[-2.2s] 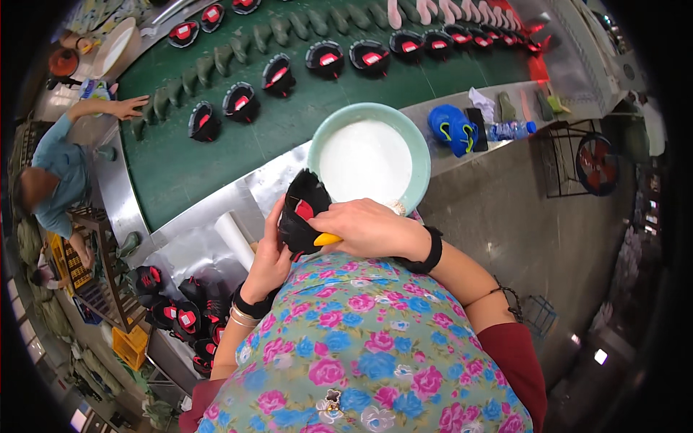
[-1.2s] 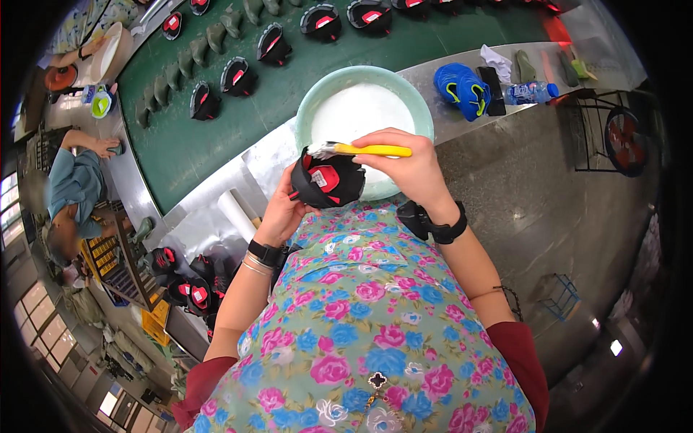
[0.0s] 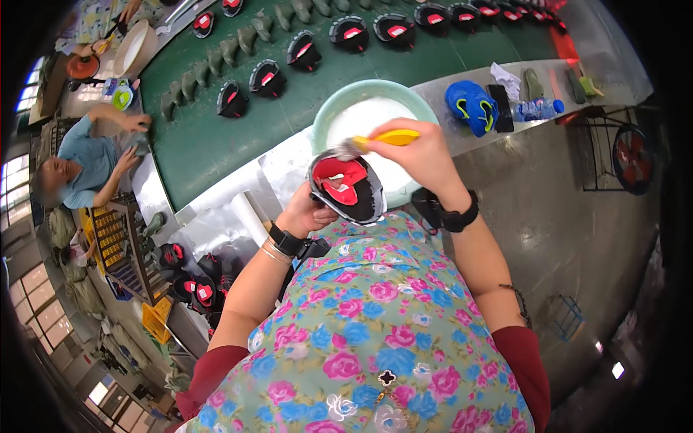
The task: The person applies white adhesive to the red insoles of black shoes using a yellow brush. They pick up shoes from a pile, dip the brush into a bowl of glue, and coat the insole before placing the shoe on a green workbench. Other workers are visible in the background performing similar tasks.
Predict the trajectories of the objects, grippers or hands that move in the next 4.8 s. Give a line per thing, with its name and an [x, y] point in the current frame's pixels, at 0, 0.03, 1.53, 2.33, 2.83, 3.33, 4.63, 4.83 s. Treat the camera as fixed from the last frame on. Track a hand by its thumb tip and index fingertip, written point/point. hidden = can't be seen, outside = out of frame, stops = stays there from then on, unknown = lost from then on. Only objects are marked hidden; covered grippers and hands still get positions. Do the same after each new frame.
yellow-handled brush: [374, 142] [381, 142] [261, 164] [395, 148] [404, 151] [409, 149] [384, 132] [365, 135]
black and red shoe upper: [346, 186] [344, 187] [220, 107] stops
black and red shoe upper: hidden hidden [228, 183] [315, 232] [333, 192] [352, 168] [255, 148] [211, 135]
left hand: [325, 172]/[347, 181] [326, 172]/[347, 183] [236, 213]/[235, 200] [306, 229]/[313, 213] [316, 199]/[314, 177] [334, 174]/[333, 149] [243, 171]/[235, 157] [214, 148]/[200, 148]
right hand: [370, 151]/[374, 146] [376, 145]/[382, 142] [263, 170]/[239, 162] [375, 142]/[376, 138] [401, 155]/[404, 148] [405, 147]/[411, 144] [383, 123]/[389, 130] [367, 127]/[373, 131]

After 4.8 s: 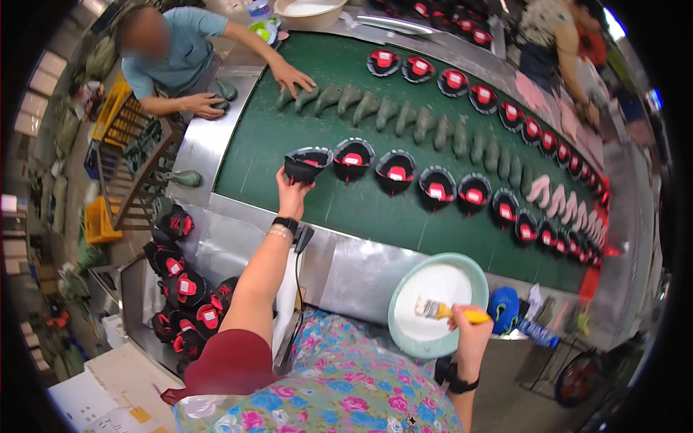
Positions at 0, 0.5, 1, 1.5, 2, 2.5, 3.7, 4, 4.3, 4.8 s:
yellow-handled brush: [450, 312] [439, 291] [419, 293] [377, 323] [423, 344] [446, 320] [460, 350] [479, 345] [470, 330] [449, 315]
black and red shoe upper: [306, 163] [331, 142] stops
black and red shoe upper: hidden hidden [238, 270] [366, 265] [386, 329] [374, 321] [423, 301] [403, 300] [409, 316] [298, 168]
left hand: [302, 180]/[288, 165] [235, 252]/[229, 246] [235, 273]/[218, 268] [334, 274]/[369, 290] [366, 332]/[394, 309] [359, 326]/[370, 302] [413, 310]/[427, 287] [398, 288]/[409, 303] [404, 307]/[410, 327] [293, 186]/[283, 172]
right hand: [456, 309]/[456, 312] [451, 268]/[447, 274] [407, 270]/[406, 283] [364, 322]/[364, 305] [409, 347]/[410, 331] [441, 320]/[445, 317] [461, 349]/[460, 349] [476, 347]/[479, 342] [469, 331]/[472, 328] [454, 311]/[453, 315]

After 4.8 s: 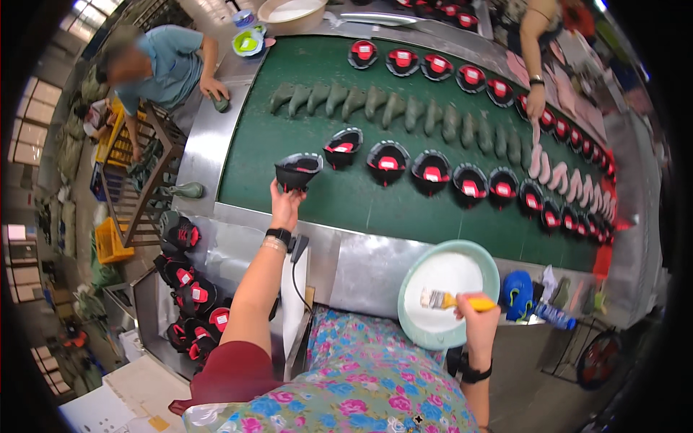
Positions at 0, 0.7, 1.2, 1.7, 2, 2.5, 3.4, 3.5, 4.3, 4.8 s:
yellow-handled brush: [457, 302] [427, 287] [356, 306] [390, 330] [465, 308] [459, 311] [471, 331] [485, 329] [465, 300] [444, 277]
black and red shoe upper: [298, 170] [321, 149] stops
black and red shoe upper: [261, 304] [259, 304] [292, 259] [366, 303] [369, 354] [399, 312] [432, 299] [422, 297] [304, 187] [314, 150]
left hand: [293, 188]/[283, 176] [261, 313]/[243, 301] [274, 254]/[267, 250] [353, 306]/[359, 265] [347, 346]/[373, 329] [376, 308]/[385, 286] [414, 295]/[425, 276] [403, 287]/[416, 287] [297, 206]/[285, 188] [245, 231]/[234, 224]
right hand: [461, 298]/[461, 302] [428, 263]/[421, 275] [343, 302]/[338, 290] [370, 342]/[371, 319] [467, 299]/[466, 303] [453, 314]/[459, 308] [473, 329]/[473, 329] [483, 328]/[486, 326] [469, 295]/[468, 301] [454, 265]/[453, 275]

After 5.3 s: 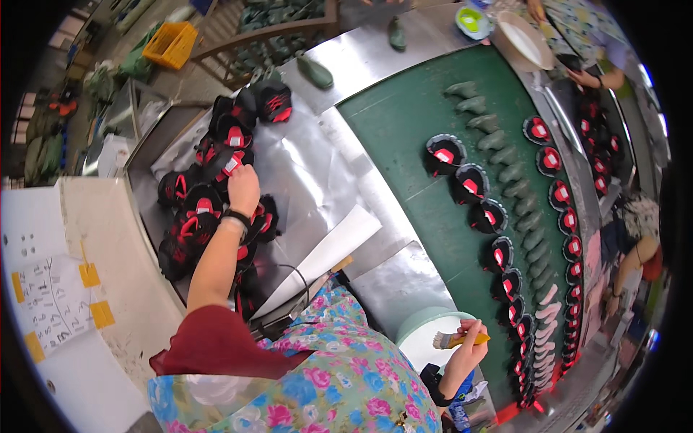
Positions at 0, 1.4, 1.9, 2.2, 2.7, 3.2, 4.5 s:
yellow-handled brush: [459, 340] [430, 367] [443, 380] [441, 385] [446, 393] [461, 385] [465, 332]
black and red shoe upper: [228, 165] [397, 381] [420, 356] [434, 362] [444, 358] [418, 356] [452, 156]
left hand: [250, 176]/[248, 171] [370, 348]/[393, 347] [413, 332]/[424, 323] [425, 344]/[444, 330] [436, 340]/[451, 332] [423, 336]/[419, 346] [276, 150]/[259, 141]
right hand: [478, 321]/[464, 327] [436, 365]/[432, 365] [440, 384]/[447, 381] [443, 383]/[441, 382] [449, 391]/[445, 391] [458, 385]/[460, 383] [477, 314]/[465, 319]

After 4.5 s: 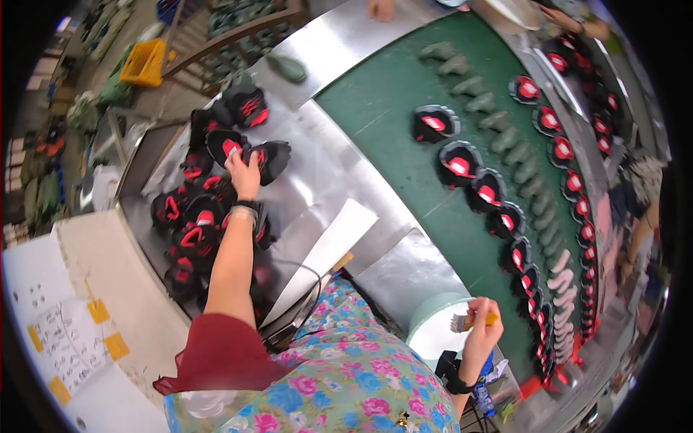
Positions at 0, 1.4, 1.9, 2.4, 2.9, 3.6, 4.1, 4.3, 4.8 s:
yellow-handled brush: [473, 322] [462, 368] [457, 366] [448, 382] [474, 391] [474, 360] [481, 349] [480, 364] [473, 369]
black and red shoe upper: [227, 147] [413, 383] [441, 360] [455, 362] [453, 363] [418, 184] [445, 144] stops
black and red shoe upper: [269, 160] [505, 270] [505, 270] [505, 270] [505, 270] [505, 270] [505, 270] [509, 270] [503, 309]
left hand: [257, 154]/[240, 148] [367, 344]/[394, 345] [411, 328]/[421, 323] [436, 335]/[451, 322] [442, 325]/[436, 337] [381, 181]/[390, 174] [433, 193]/[434, 182] [483, 266]/[476, 258] [468, 274]/[466, 292]
right hand: [484, 302]/[472, 308] [469, 363]/[463, 363] [453, 368]/[459, 365] [454, 379]/[448, 379] [474, 391]/[475, 389] [482, 360]/[478, 361] [488, 350]/[484, 351] [491, 363]/[482, 365] [471, 355]/[489, 347]

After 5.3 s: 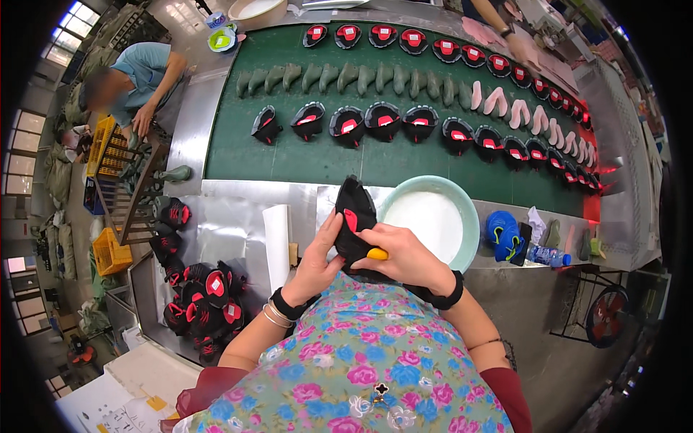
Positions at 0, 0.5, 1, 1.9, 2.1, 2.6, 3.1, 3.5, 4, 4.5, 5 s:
yellow-handled brush: [377, 254] [450, 242] [444, 251] [464, 261] [471, 250] [431, 246] [438, 222] [416, 180] [394, 185] [421, 212] [424, 212]
black and red shoe upper: [355, 222] [363, 300] [393, 257] [418, 238] [397, 243] [358, 238] [258, 133] [274, 120] stops
black and red shoe upper: hidden hidden hidden hidden hidden hidden hidden hidden [240, 361] [260, 291] [245, 217]
left hand: [338, 251]/[340, 211] [334, 295]/[347, 278] [365, 253]/[372, 236] [393, 231]/[400, 214] [374, 232]/[387, 238] [336, 229]/[343, 226] [263, 152]/[249, 147] [247, 214]/[249, 210] [246, 352]/[252, 359] [256, 287]/[267, 280] [224, 334]/[226, 337]
right hand: [361, 266]/[359, 238] [446, 235]/[448, 240] [442, 255]/[447, 247] [463, 259]/[466, 260] [469, 251]/[472, 246] [431, 239]/[434, 245] [444, 216]/[446, 219] [424, 161]/[425, 173] [386, 151]/[386, 168] [415, 177]/[413, 195] [419, 179]/[417, 196]

